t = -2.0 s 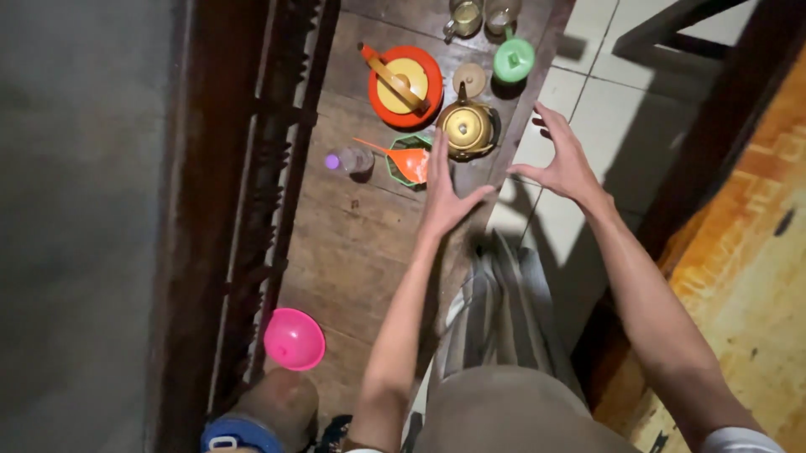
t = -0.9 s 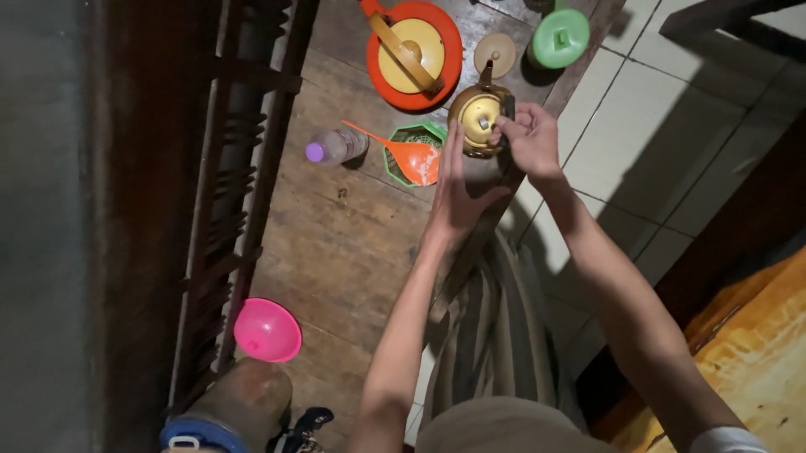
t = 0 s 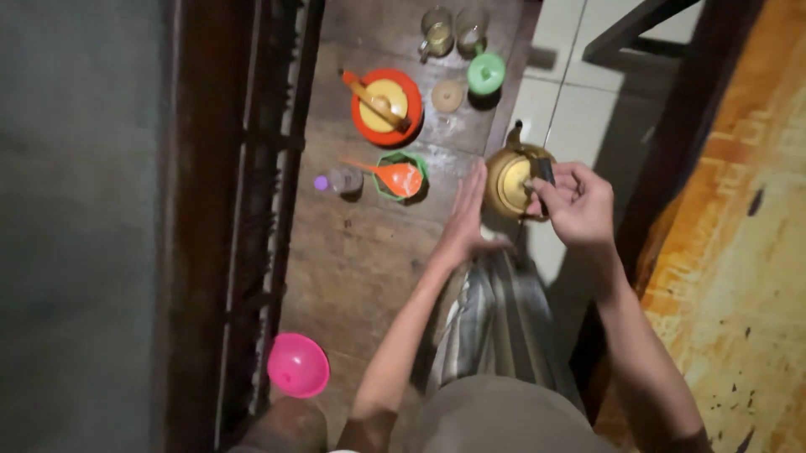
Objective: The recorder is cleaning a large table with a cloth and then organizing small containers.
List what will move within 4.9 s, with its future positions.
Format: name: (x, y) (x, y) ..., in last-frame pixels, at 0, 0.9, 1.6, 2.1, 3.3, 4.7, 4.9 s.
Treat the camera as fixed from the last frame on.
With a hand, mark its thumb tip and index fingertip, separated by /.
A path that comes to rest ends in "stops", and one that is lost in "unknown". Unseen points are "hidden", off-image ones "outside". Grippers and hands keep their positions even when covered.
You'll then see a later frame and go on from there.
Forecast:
brass teapot: (519, 181) (643, 257) outside outside outside outside outside
left hand: (514, 247)/(476, 162) (631, 325)/(685, 224) (778, 427)/outside outside outside outside outside
right hand: (533, 181)/(539, 172) (726, 288)/(734, 283) outside outside outside outside outside

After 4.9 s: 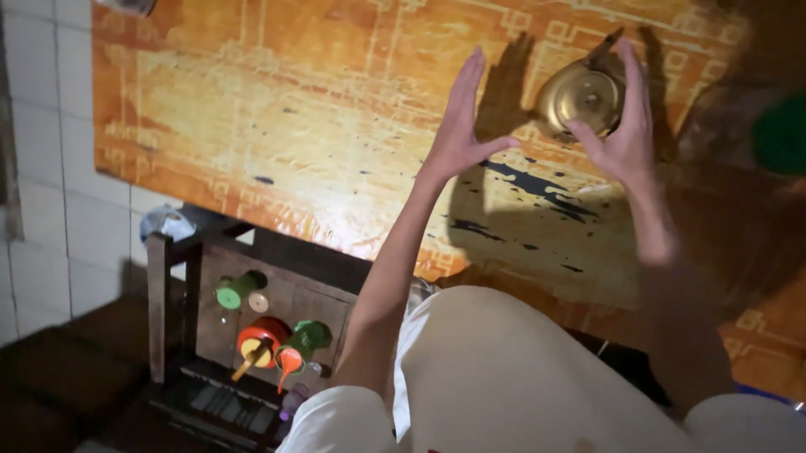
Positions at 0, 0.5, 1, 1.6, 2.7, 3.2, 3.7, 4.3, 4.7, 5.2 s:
red kettle with yellow lid: (262, 342) (262, 342) (262, 342) (262, 342) (262, 342) (262, 342) (245, 336) (250, 342) (234, 350) (216, 327)
green lidded mug: (232, 294) (232, 294) (232, 294) (232, 294) (232, 294) (232, 294) (219, 283) (205, 304) (192, 314) (162, 291)
left hand: (522, 151)/(482, 57) (401, 160)/(343, 112) (296, 231)/(218, 215) (239, 321)/(171, 343) (224, 349)/(193, 377) (212, 353)/(198, 376) (209, 366)/(211, 367) (212, 370)/(214, 371) (194, 380)/(195, 380) (165, 353)/(165, 353)
right hand: (571, 117)/(631, 50) (456, 134)/(459, 52) (329, 202)/(288, 133) (242, 288)/(174, 250) (242, 303)/(196, 271) (247, 289)/(199, 258) (240, 287)/(204, 265) (225, 306)/(191, 288) (214, 317)/(172, 296) (187, 301)/(146, 266)

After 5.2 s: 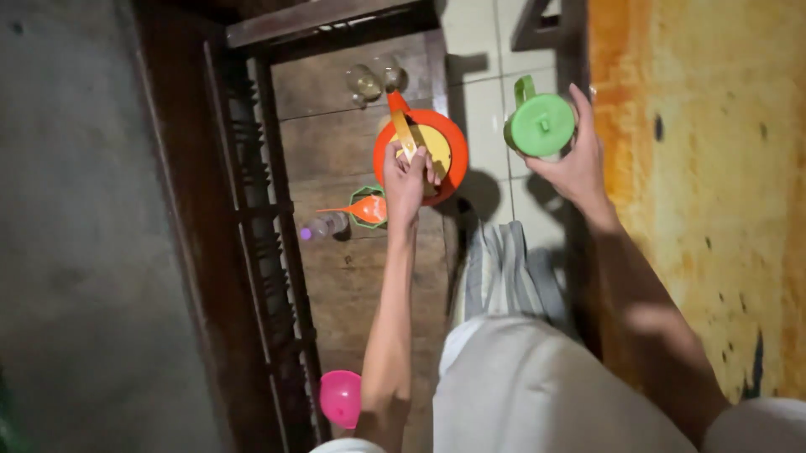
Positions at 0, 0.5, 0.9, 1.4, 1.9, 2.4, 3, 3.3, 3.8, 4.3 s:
red kettle with yellow lid: (421, 156) (570, 204) (720, 239) outside outside outside outside outside outside outside
green lidded mug: (542, 126) (797, 298) outside outside outside outside outside outside outside outside
left hand: (422, 148)/(418, 146) (591, 206)/(585, 202) (805, 253)/(783, 242) outside outside outside outside outside outside outside
right hand: (524, 155)/(573, 87) (675, 259)/(795, 220) outside outside outside outside outside outside outside outside

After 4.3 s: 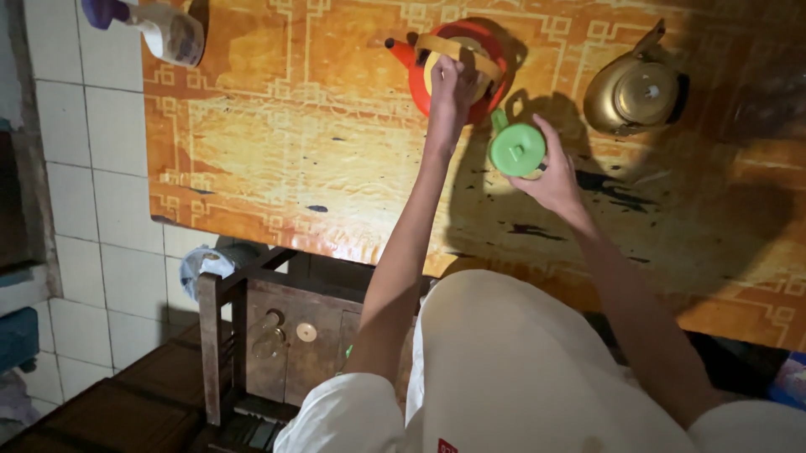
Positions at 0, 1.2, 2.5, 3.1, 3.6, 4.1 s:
red kettle with yellow lid: (457, 72) (423, 70) stops
green lidded mug: (518, 150) (467, 160) (216, 331) stops
left hand: (442, 60)/(455, 57) (439, 160)/(442, 144) (304, 366)/(274, 376) (259, 358)/(246, 382) (214, 333)/(203, 364) (210, 323)/(193, 348)
right hand: (505, 176)/(535, 115) (469, 186)/(488, 124) (297, 334)/(258, 297) (231, 324)/(184, 303) (183, 322)/(141, 310) (190, 316)/(157, 304)

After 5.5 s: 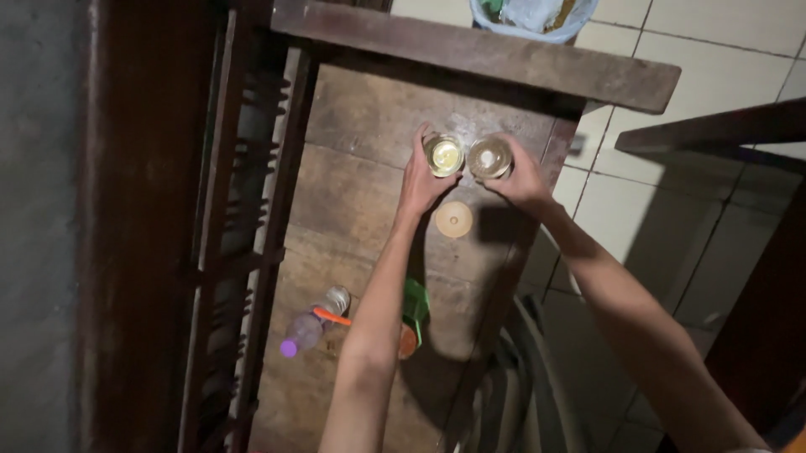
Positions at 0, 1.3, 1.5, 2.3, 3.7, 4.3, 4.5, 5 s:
glass mug with handle: (443, 155) (596, 327) (648, 346) outside outside outside outside (801, 359)
clear drinking glass: (490, 159) (691, 329) (740, 357) outside outside outside outside outside
left hand: (461, 177)/(425, 122) (575, 311)/(564, 207) (608, 330)/(618, 223) (769, 396)/outside outside outside outside outside
right hand: (480, 182)/(491, 139) (624, 323)/(690, 272) (661, 350)/(741, 304) outside outside outside outside outside

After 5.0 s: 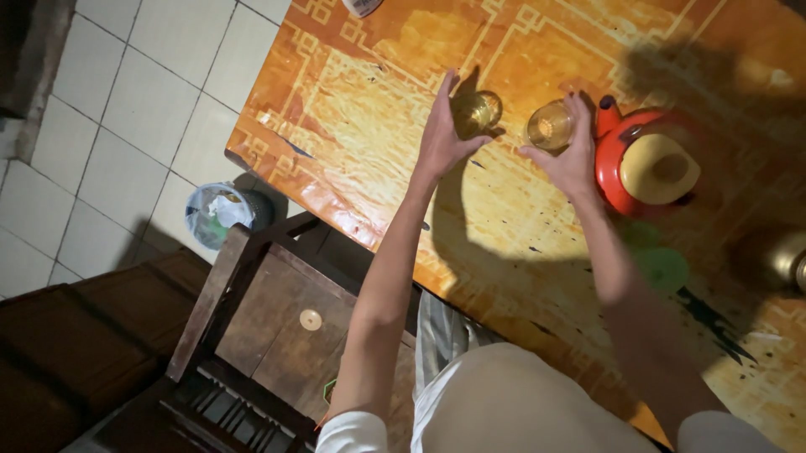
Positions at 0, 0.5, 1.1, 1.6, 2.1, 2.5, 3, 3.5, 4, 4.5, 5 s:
orange plastic strainer: (340, 386) (340, 386) (340, 386) (340, 386) (340, 386) (340, 386) (340, 386) (340, 386) (340, 386) (340, 368) (348, 365)
left hand: (492, 139)/(446, 69) (467, 138)/(412, 72) (367, 178)/(296, 146) (312, 279)/(237, 281) (298, 352)/(228, 370) (280, 421)/(211, 445) (313, 449)/outside (320, 444)/outside (352, 418)/(295, 438) (342, 416)/(290, 414) (338, 429)/(292, 413)
right hand: (519, 150)/(574, 94) (502, 130)/(548, 63) (392, 154)/(390, 90) (335, 244)/(308, 200) (333, 309)/(297, 277) (308, 367)/(268, 341) (299, 413)/(252, 387) (290, 409)/(246, 383) (293, 427)/(261, 406) (288, 418)/(280, 418) (301, 413)/(295, 411)

